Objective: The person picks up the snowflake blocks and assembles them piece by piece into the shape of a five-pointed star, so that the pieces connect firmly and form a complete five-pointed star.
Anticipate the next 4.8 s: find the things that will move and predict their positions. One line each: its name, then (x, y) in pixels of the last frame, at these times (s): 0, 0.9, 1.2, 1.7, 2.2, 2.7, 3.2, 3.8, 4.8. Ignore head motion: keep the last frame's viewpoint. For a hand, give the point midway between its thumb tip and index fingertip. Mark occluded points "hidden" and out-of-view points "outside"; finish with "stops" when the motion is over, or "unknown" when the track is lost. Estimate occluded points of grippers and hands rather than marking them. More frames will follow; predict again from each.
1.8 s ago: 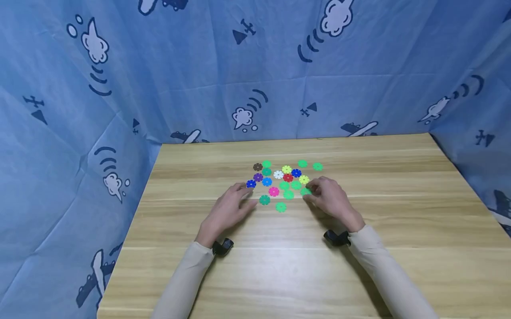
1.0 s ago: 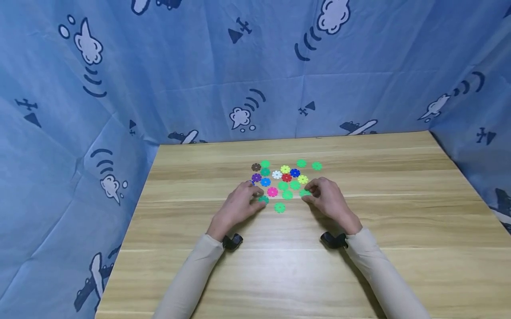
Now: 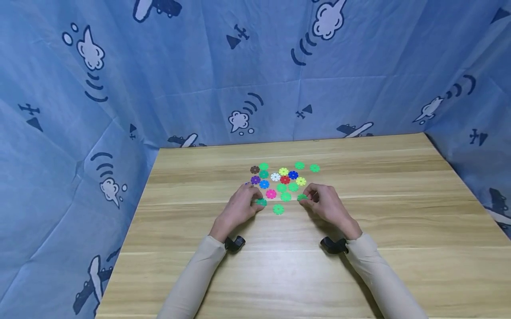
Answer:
dark green snowflake block: (261, 203) (263, 202) (265, 196) (273, 197) (274, 197) (275, 198) (277, 202) (275, 201) (236, 174)
light green snowflake block: (302, 198) (295, 193) (291, 195) (287, 195) (285, 194) (284, 197) (283, 202) (281, 203) (243, 170)
left hand: (271, 203) (272, 205) (275, 200) (282, 199) (283, 199) (284, 200) (284, 203) (283, 202) (246, 177)
right hand: (311, 200) (305, 197) (301, 196) (295, 197) (295, 197) (295, 199) (294, 207) (292, 206) (258, 186)

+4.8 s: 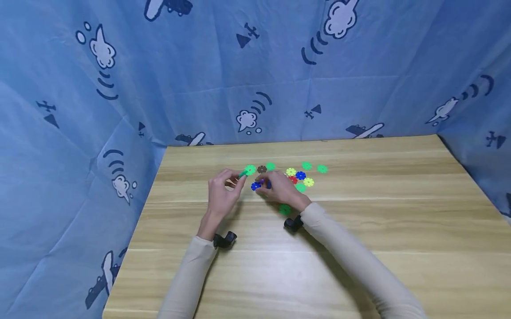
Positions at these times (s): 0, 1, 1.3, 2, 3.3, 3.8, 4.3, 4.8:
dark green snowflake block: (244, 174) (246, 176) (249, 178) (259, 185) (267, 191) (270, 197) (270, 197) (271, 193)
light green snowflake block: (251, 170) (252, 173) (256, 175) (264, 182) hidden hidden hidden hidden
dark blue snowflake block: (256, 186) (264, 188) (271, 179) (270, 179) (275, 186) (276, 192) stops
left hand: (254, 177) (256, 179) (260, 181) (269, 187) (276, 194) stops
right hand: (265, 186) (274, 187) (282, 182) (280, 183) (285, 190) (286, 195) stops

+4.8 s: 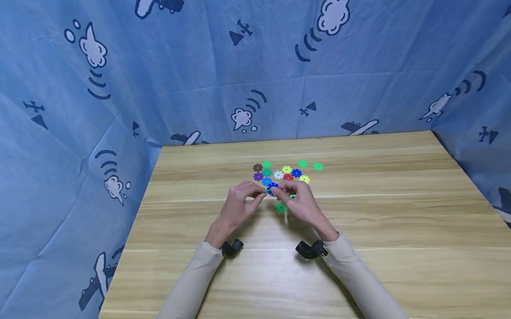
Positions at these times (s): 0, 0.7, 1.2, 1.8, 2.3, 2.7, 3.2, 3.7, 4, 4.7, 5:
dark green snowflake block: (266, 191) (237, 183) (236, 192) stops
dark blue snowflake block: (272, 189) (242, 180) (241, 186) stops
light green snowflake block: (281, 207) (281, 207) (281, 207) (281, 207) (281, 207) (282, 207) (281, 208) (281, 209) (280, 208) (284, 191) (285, 191)
left hand: (275, 194) (247, 183) (244, 187) (240, 181) (276, 197) (290, 208) (292, 210) (291, 211) (291, 211) (293, 195) (293, 192)
right hand: (282, 193) (296, 189) (297, 193) (297, 195) (301, 196) (305, 197) (307, 199) (306, 195) stops

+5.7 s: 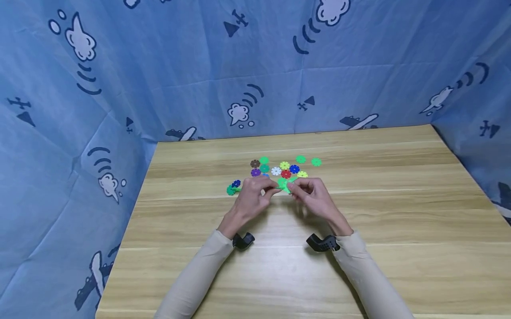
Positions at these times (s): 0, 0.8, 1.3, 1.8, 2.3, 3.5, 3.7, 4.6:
right hand: (299, 190) (298, 192) (297, 192) (299, 191) (314, 174) (307, 184) (306, 182) (299, 179)

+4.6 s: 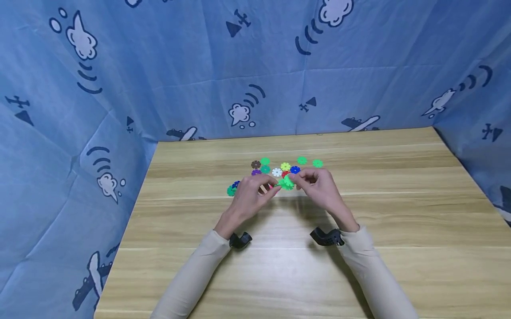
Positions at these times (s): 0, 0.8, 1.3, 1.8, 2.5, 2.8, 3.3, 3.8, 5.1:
light green snowflake block: (284, 184) (281, 186) hidden hidden hidden hidden (268, 192) (245, 200) hidden
light green snowflake block: (279, 184) (277, 186) (277, 186) (277, 187) (277, 186) (275, 184) (264, 189) (241, 196) hidden
light green snowflake block: (288, 181) (284, 182) (282, 182) (282, 185) (282, 183) (281, 181) (265, 195) (239, 203) hidden
left hand: (288, 187) (286, 187) (285, 187) (285, 189) (285, 187) (285, 185) (272, 189) (245, 196) (277, 181)
right hand: (300, 181) (296, 183) (293, 184) (293, 186) (293, 185) (293, 182) (301, 182) (304, 181) (313, 176)

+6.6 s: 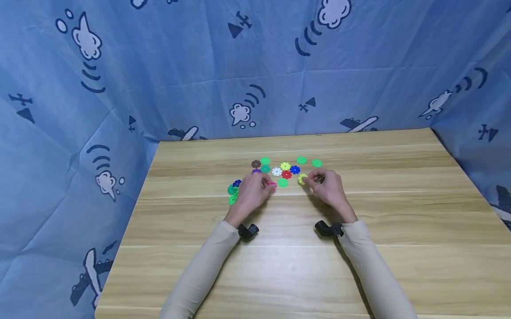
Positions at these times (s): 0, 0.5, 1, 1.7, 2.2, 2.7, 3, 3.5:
pink snowflake block: (272, 186) (279, 178) (282, 177) (282, 179) (283, 180) (283, 181) (283, 181) (278, 175)
yellow snowflake block: (303, 179) (293, 177) (292, 176) (291, 178) (292, 179) (291, 181) (289, 181) (286, 173)
left hand: (283, 187) (289, 182) (291, 181) (292, 181) (292, 181) (291, 183) (291, 181) (288, 176)
right hand: (314, 180) (305, 179) (303, 179) (303, 180) (303, 181) (301, 183) (299, 183) (301, 175)

